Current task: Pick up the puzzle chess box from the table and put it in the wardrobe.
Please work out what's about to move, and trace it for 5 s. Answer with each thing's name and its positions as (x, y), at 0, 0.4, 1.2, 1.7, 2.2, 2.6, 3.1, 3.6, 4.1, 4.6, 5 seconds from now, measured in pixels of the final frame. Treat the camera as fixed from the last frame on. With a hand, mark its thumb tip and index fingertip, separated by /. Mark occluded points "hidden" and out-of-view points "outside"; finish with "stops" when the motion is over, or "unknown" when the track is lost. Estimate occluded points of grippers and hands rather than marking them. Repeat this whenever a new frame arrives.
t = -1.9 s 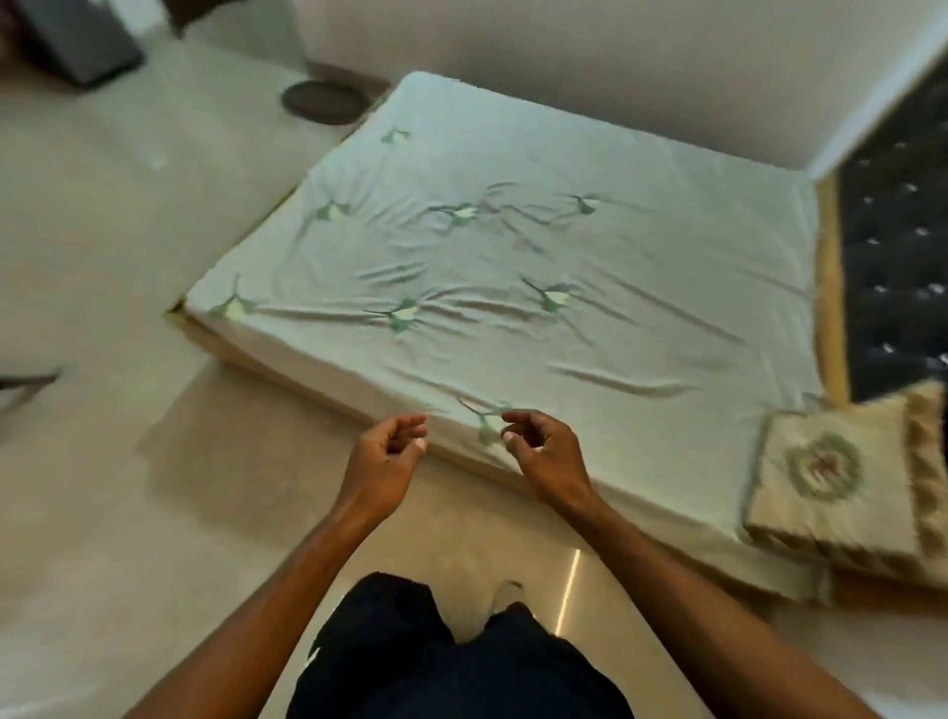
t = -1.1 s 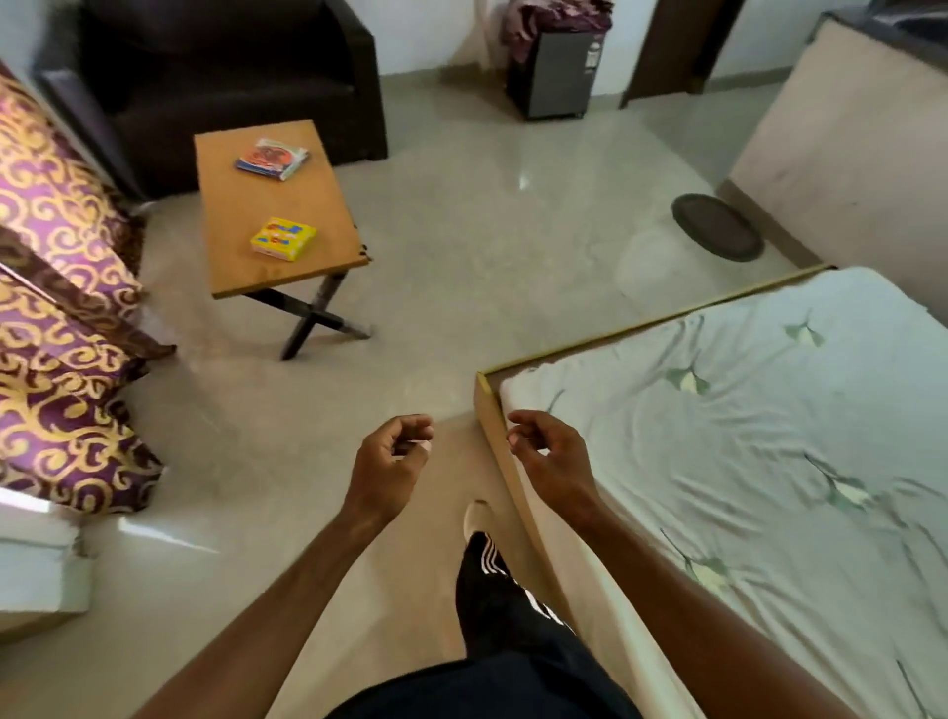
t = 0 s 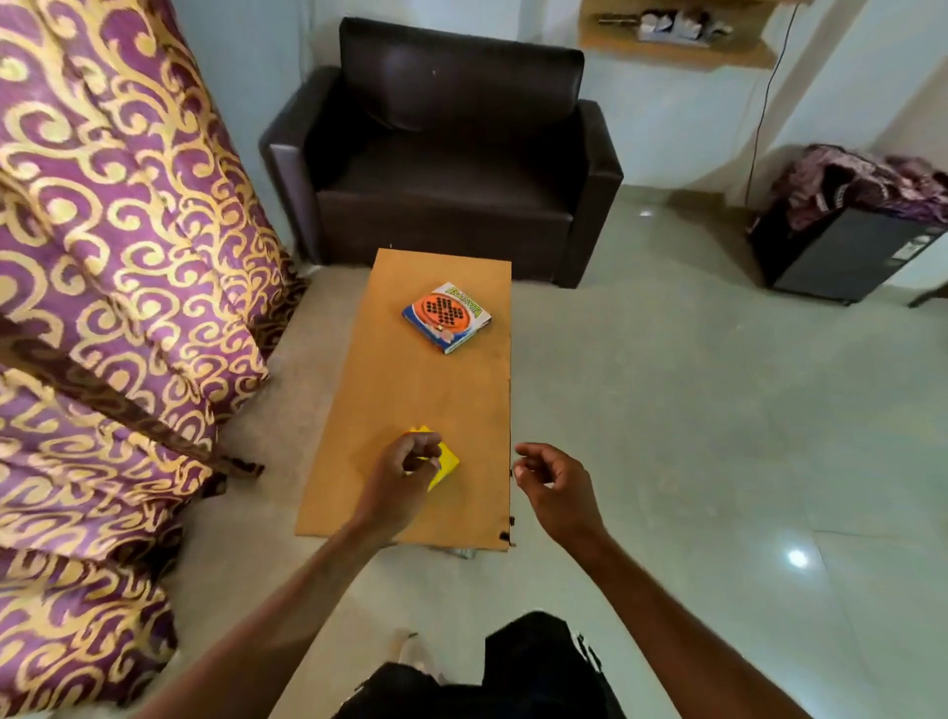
Brainvita puzzle box: (446, 316) (446, 316) (456, 320) (459, 332) (455, 418) (451, 641) outside outside hidden hidden hidden
left hand: (436, 464)/(442, 445) (445, 329)/(439, 322) (442, 314)/(434, 329) (459, 327)/(445, 332) (485, 426)/(454, 436) (540, 690)/(500, 718) outside unknown
right hand: (519, 471)/(514, 453) (480, 326)/(480, 322) (479, 309)/(479, 302) (479, 310)/(474, 305) (477, 369)/(458, 357) (469, 563)/(431, 563) outside unknown

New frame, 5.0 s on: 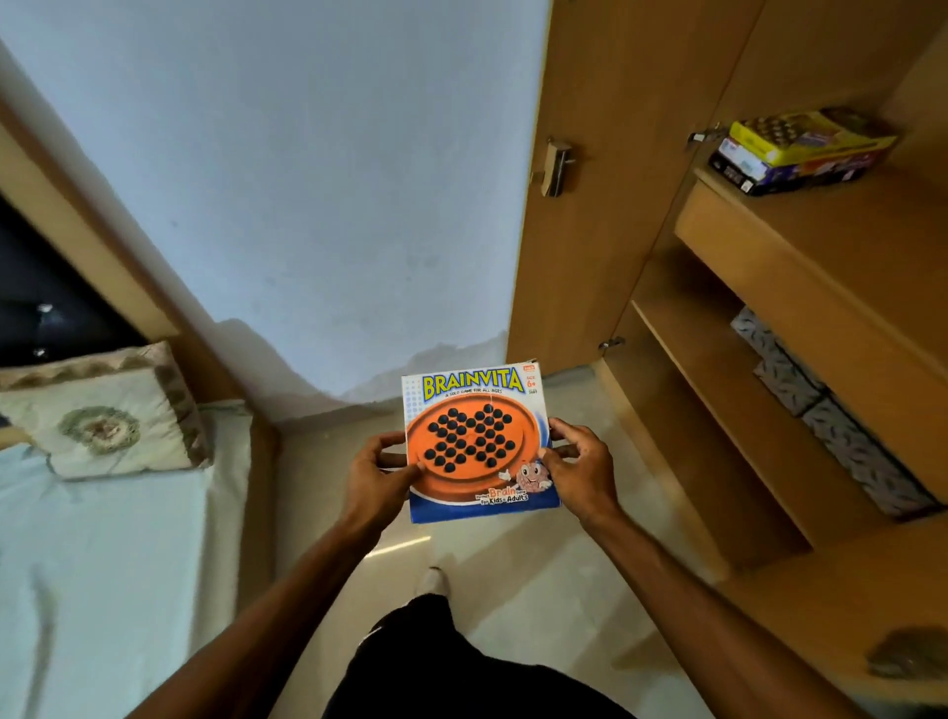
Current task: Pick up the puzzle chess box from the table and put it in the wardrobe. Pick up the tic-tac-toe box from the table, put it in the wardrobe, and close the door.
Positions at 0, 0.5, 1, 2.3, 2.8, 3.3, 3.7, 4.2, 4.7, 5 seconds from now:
Brainvita puzzle box: (478, 440) (607, 349) (751, 285) (797, 160) (802, 143) (802, 143) hidden hidden hidden hidden
left hand: (420, 468)/(408, 443) (573, 301)/(567, 285) (749, 209)/(746, 197) (800, 114)/(810, 106) (727, 175)/(727, 170) (595, 257)/(584, 254) (434, 333)/(426, 321) (177, 608)/(148, 612) outside unknown
right hand: (538, 448)/(552, 422) (670, 329)/(685, 316) (841, 248)/(856, 239) (836, 145)/(853, 118) (795, 175)/(792, 167) (631, 238)/(620, 234) (470, 302)/(456, 296) (201, 514)/(169, 516) outside unknown

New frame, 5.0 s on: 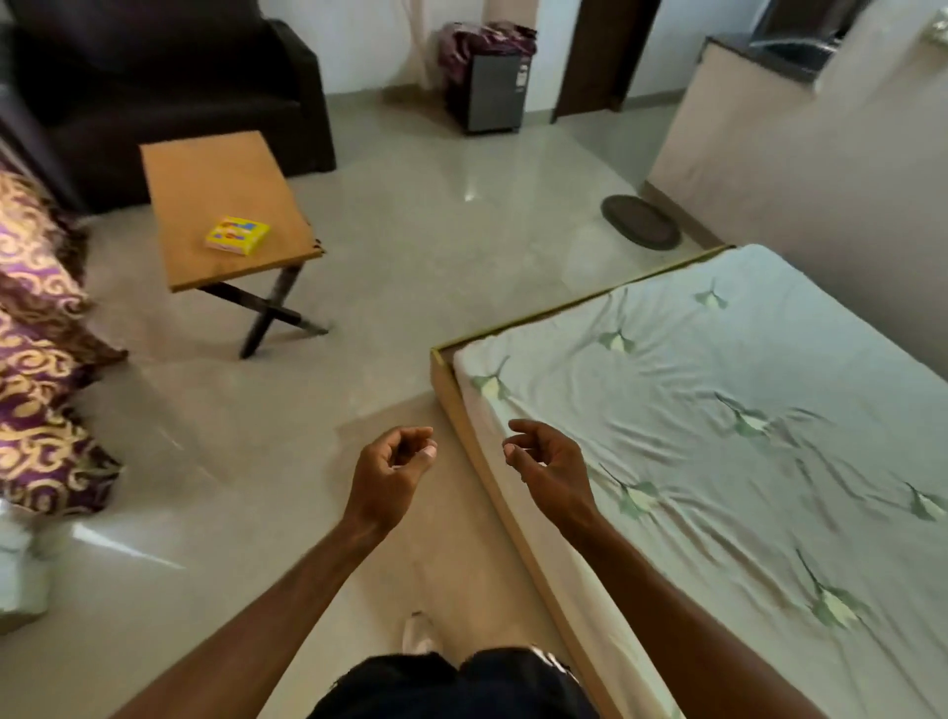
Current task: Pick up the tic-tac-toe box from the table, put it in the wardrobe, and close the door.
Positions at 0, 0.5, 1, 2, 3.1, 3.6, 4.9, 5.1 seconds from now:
yellow tic-tac-toe box: (237, 234) (237, 234) (237, 234) (224, 225) (116, 304) (193, 597) hidden hidden
left hand: (433, 452)/(435, 437) (285, 261)/(284, 255) (198, 169)/(199, 169) (196, 218)/(201, 215) (142, 298)/(111, 311) (261, 551)/(237, 601) unknown
right hand: (508, 449)/(508, 427) (342, 254)/(341, 245) (241, 160)/(240, 157) (220, 218)/(220, 213) (155, 262)/(116, 266) (200, 508)/(168, 548) unknown

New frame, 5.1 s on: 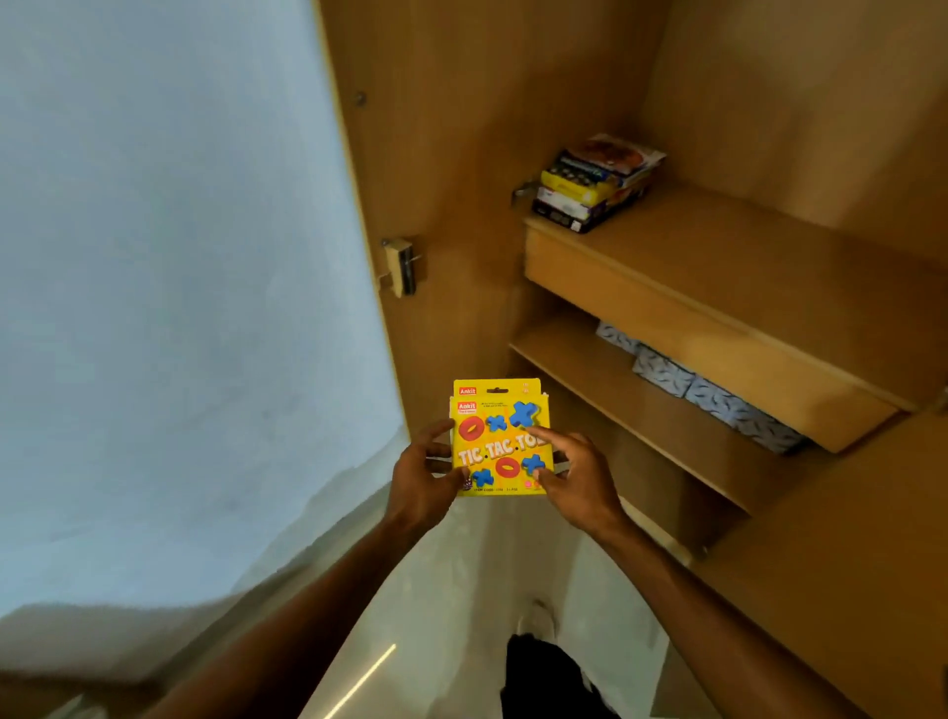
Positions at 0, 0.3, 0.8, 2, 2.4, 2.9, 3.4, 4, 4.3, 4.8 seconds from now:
yellow tic-tac-toe box: (501, 437) (569, 346) (640, 220) (608, 144) stops
wooden wardrobe door with keyhole: (844, 578) (844, 578) (844, 578) (844, 578) (844, 578) (844, 578) (844, 578) (844, 578) outside outside
left hand: (468, 469)/(454, 426) (543, 353)/(536, 319) (619, 209)/(615, 186) (597, 156)/(591, 125) (607, 161)/(605, 157) (605, 236)/(610, 225) (567, 312)/(576, 300) (918, 606)/outside outside outside
right hand: (539, 474)/(531, 430) (600, 367)/(601, 330) (672, 225)/(672, 196) (627, 152)/(626, 130) (648, 161)/(645, 150) (659, 249)/(661, 233) (633, 330)/(640, 313) outside outside outside

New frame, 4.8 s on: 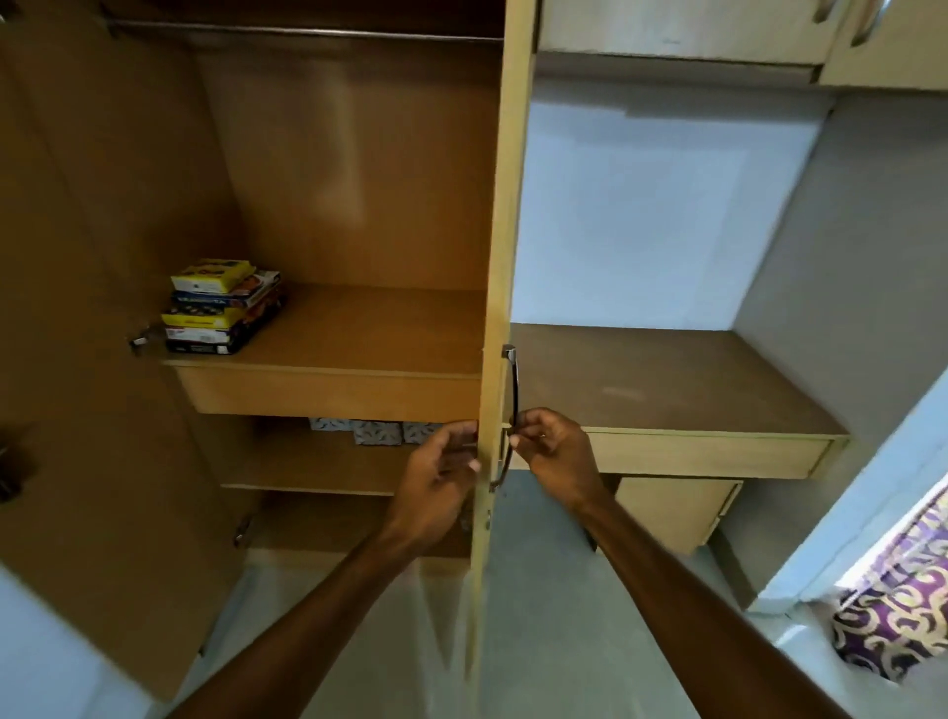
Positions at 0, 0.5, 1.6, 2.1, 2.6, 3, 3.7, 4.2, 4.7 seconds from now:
wooden wardrobe door with keyhole: (501, 311) (397, 274) (384, 226) (374, 216) (232, 312) stops
wooden wardrobe door with latch and poster: (74, 371) (74, 371) (74, 371) (74, 371) (74, 371) (74, 371) outside (34, 237) (134, 214)
left hand: (476, 461)/(482, 428) (302, 390)/(298, 359) (289, 299)/(294, 277) (281, 310)/(288, 293) (154, 398)/(151, 378) outside outside (139, 342)/(143, 339) (241, 300)/(239, 299)
right hand: (511, 440)/(510, 425) (324, 389)/(337, 386) (298, 303)/(304, 304) (304, 304)/(309, 300) (203, 372)/(205, 369) outside outside/(17, 393) (166, 369)/(192, 354) (262, 316)/(301, 280)

